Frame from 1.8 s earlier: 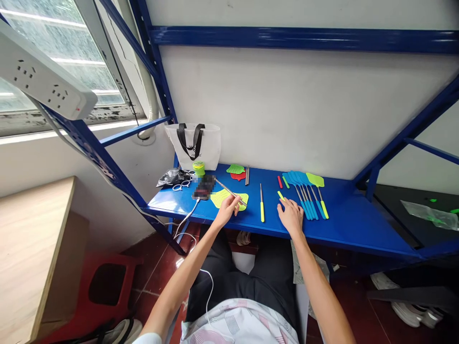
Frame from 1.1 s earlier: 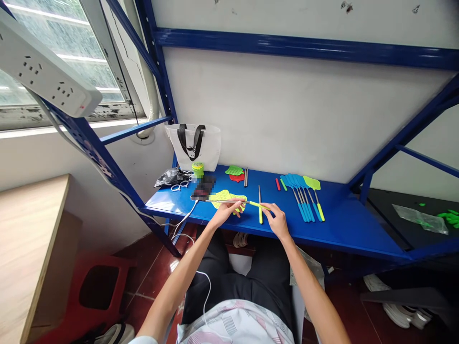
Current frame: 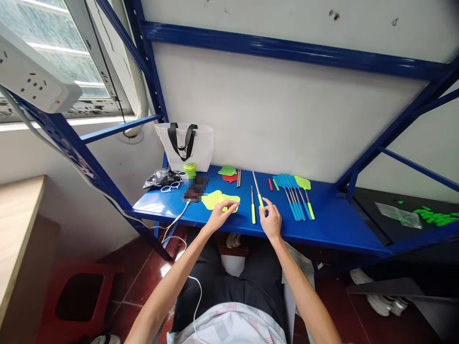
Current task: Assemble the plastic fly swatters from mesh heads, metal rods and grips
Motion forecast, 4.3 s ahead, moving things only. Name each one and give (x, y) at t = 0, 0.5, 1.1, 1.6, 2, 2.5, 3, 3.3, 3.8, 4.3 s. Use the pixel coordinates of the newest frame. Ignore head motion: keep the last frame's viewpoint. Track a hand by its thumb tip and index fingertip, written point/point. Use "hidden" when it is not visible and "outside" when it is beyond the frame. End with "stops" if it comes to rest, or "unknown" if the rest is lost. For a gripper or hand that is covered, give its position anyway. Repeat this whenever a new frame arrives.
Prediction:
metal rod: (256, 184) (256, 195) (248, 194) stops
yellow plastic grip: (262, 204) (257, 211) (248, 212) stops
right hand: (262, 206)/(262, 199) (255, 212)/(252, 208) (262, 209)/(258, 205) stops

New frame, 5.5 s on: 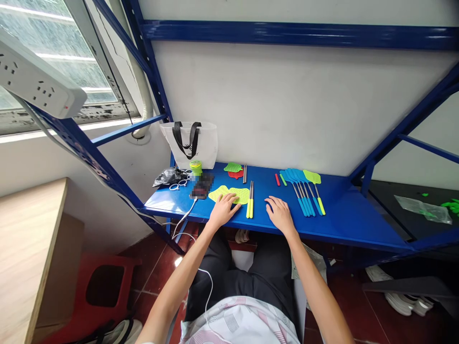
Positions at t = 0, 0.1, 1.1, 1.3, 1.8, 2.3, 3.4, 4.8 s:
metal rod: (252, 190) (252, 190) (252, 190) (252, 190) (252, 190) (252, 190) (259, 189) (263, 180)
yellow plastic grip: (252, 208) (252, 208) (252, 208) (252, 208) (252, 208) (252, 208) (263, 207) (272, 198)
metal rod with yellow grip: (249, 200) (249, 200) (249, 200) (249, 200) (249, 200) (249, 200) (258, 200) (269, 194)
yellow mesh swatter head: (219, 194) (219, 194) (219, 194) (218, 194) (217, 194) (221, 194) (228, 195) (224, 181)
left hand: (240, 203)/(241, 198) (240, 203)/(241, 199) (240, 204)/(240, 200) (240, 204)/(240, 197) (237, 202)/(236, 194) (238, 203)/(237, 198) (235, 200)/(236, 192) (223, 184)/(221, 181)

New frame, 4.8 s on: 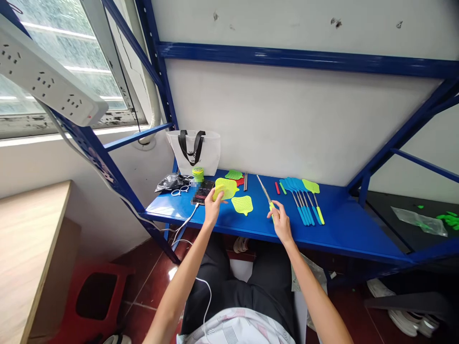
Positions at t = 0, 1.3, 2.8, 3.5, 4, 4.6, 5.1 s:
metal rod: (264, 188) (280, 197) stops
yellow plastic grip: (273, 206) hidden (290, 211) stops
metal rod with yellow grip: (270, 202) (272, 212) (279, 218) (280, 218) (276, 220) (277, 219) (264, 214)
yellow mesh swatter head: (226, 188) (227, 190) (231, 191) (234, 193) (235, 194) (237, 193) (227, 188)
left hand: (225, 191)/(223, 188) (237, 194)/(235, 186) (243, 199)/(244, 193) (245, 201)/(248, 194) (246, 202)/(251, 200) (247, 201)/(252, 204) (237, 194)/(242, 199)
right hand: (273, 208)/(271, 205) (267, 213)/(262, 206) (265, 213)/(262, 210) (265, 213)/(264, 212) (264, 214)/(259, 212) (264, 212)/(260, 212) (262, 215)/(261, 216)

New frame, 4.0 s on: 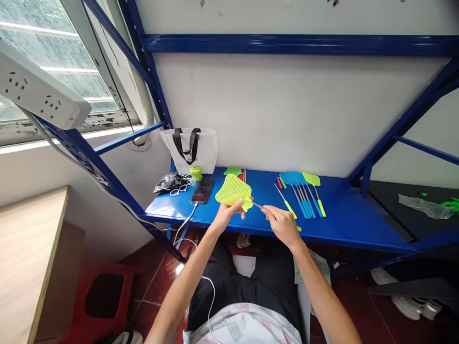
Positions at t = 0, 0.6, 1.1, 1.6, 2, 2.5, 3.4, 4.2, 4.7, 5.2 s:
metal rod: (280, 192) (280, 192) (280, 192) (280, 192) (280, 192) (281, 198) (264, 202) stops
yellow plastic grip: (290, 207) (290, 207) (290, 207) (290, 207) (290, 207) hidden hidden hidden (314, 215) (316, 217)
metal rod with yellow grip: (276, 216) (282, 215) (265, 211) (275, 204) (264, 211) stops
yellow mesh swatter head: (233, 191) (235, 190) (225, 185) (259, 176) (259, 184) stops
yellow mesh swatter head: (247, 205) (247, 205) (247, 205) (243, 200) (244, 209) (242, 214) (230, 189) (233, 190) stops
left hand: (245, 199)/(251, 196) (245, 198)/(251, 200) (236, 191)/(242, 195) (246, 211)/(245, 207) (245, 217)/(239, 200) (248, 224)/(236, 207) (232, 190)/(226, 184) (235, 193)/(229, 187) stops
right hand: (264, 210)/(259, 207) (264, 208)/(260, 208) (263, 211)/(262, 212) (272, 202)/(272, 206) (267, 206)/(266, 199) (284, 206)/(285, 208) (275, 205)/(273, 204) stops

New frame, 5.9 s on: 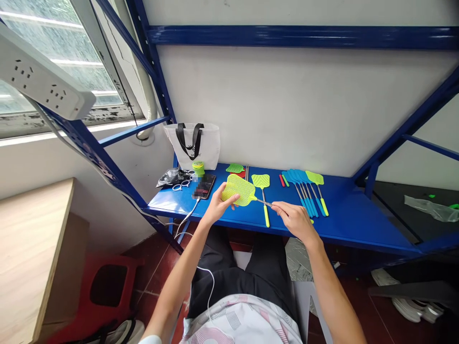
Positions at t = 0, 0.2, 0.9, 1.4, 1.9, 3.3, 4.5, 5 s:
metal rod: (270, 205) (270, 205) (271, 206) (277, 211) (275, 216) (275, 194) (266, 197) (266, 197)
yellow plastic grip: (311, 221) (312, 222) (309, 221) (311, 227) (300, 231) hidden (268, 215) (268, 215)
metal rod with yellow grip: (265, 207) (265, 207) (265, 207) (265, 207) (265, 207) (265, 208) (257, 204) (256, 205)
yellow mesh swatter head: (239, 190) (238, 190) (240, 191) (245, 194) (242, 194) (266, 177) (266, 181) (266, 181)
left hand: (241, 195)/(235, 190) (241, 194)/(235, 189) (241, 195)/(237, 190) (247, 198)/(242, 193) (244, 198)/(240, 192) (266, 230)/(271, 223) (260, 221)/(260, 213) (245, 207)/(244, 200)
right hand: (273, 207)/(268, 205) (271, 208)/(269, 205) (271, 207)/(266, 203) (266, 207)/(262, 205) (261, 207)/(257, 207) (279, 203)/(278, 204) (274, 203)/(270, 200) (277, 204)/(273, 199)

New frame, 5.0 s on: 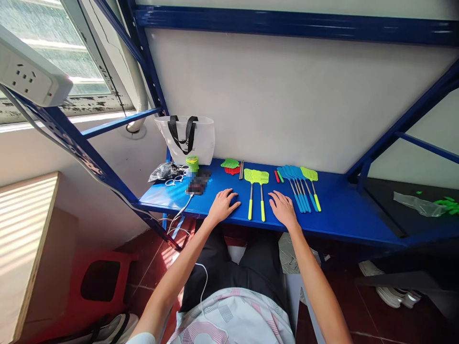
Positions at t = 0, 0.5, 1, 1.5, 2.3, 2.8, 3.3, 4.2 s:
left hand: (240, 202)/(238, 196) (240, 202)/(239, 196) (239, 202)/(238, 195) (256, 218)/(258, 210) (243, 203)/(244, 199) (234, 199)/(235, 193) unknown
right hand: (271, 200)/(268, 195) (271, 199)/(268, 195) (271, 199)/(267, 195) (270, 203)/(258, 194) (265, 202)/(260, 192) (264, 201)/(264, 194) unknown

